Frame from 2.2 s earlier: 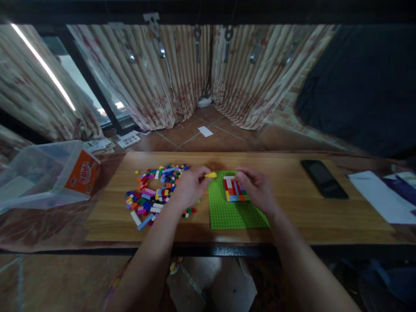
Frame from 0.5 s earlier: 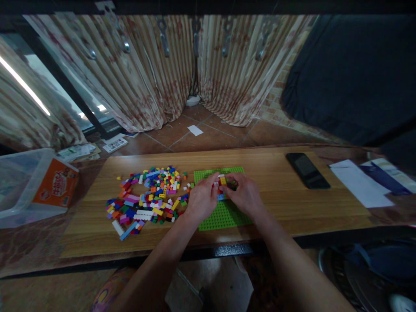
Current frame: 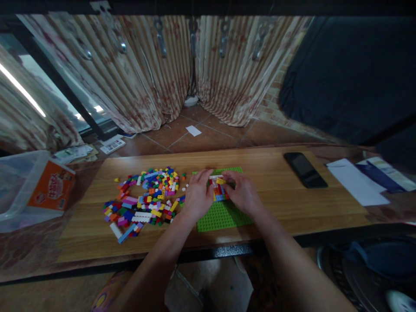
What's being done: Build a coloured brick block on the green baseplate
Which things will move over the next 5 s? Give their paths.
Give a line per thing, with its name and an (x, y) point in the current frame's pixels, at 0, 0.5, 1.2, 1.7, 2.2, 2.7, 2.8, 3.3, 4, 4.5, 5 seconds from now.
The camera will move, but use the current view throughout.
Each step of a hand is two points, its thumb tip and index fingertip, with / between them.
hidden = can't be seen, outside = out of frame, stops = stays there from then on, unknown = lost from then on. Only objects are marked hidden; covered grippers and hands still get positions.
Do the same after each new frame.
left hand: (211, 185)/(213, 171) (214, 188)/(219, 174) (212, 185)/(216, 175) (204, 183)/(211, 172) (210, 189)/(220, 176) (209, 189)/(220, 177) (209, 190)/(219, 177) (208, 193)/(218, 178) (197, 183)/(205, 168) (128, 189)/(140, 185) (148, 180)/(155, 175)
right hand: (226, 185)/(221, 176) (228, 180)/(222, 170) (230, 181)/(224, 169) (241, 174)/(234, 167) (226, 173)/(226, 171) (225, 174)/(225, 172) (225, 174)/(225, 173) (224, 174)/(222, 175) (237, 168)/(231, 172) (235, 171)/(234, 173) (230, 173)/(230, 174)

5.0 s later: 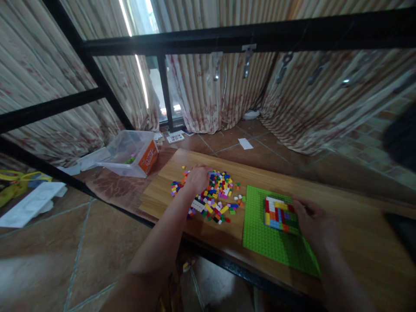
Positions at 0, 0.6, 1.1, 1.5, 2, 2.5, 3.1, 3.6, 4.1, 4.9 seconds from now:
long light blue brick: hidden hidden (250, 198) (254, 204) (237, 188) (267, 200) (282, 206) (283, 208) (285, 208) (288, 208)
left hand: (209, 175)/(214, 173) (206, 177)/(210, 177) (250, 201)/(252, 200) (257, 208)/(258, 206) (235, 189)/(239, 189) (263, 203)/(265, 200) (270, 214)/(279, 205) (270, 215)/(280, 206) (271, 215)/(280, 206) (268, 212)/(278, 198)
right hand: (295, 202)/(292, 202) (301, 202)/(296, 201) (279, 198)/(272, 193) (262, 200)/(255, 201) (245, 205)/(240, 202) (274, 204)/(268, 201) (289, 210)/(287, 207) (287, 209)/(286, 206) (292, 208)/(289, 208) (310, 205)/(300, 209)

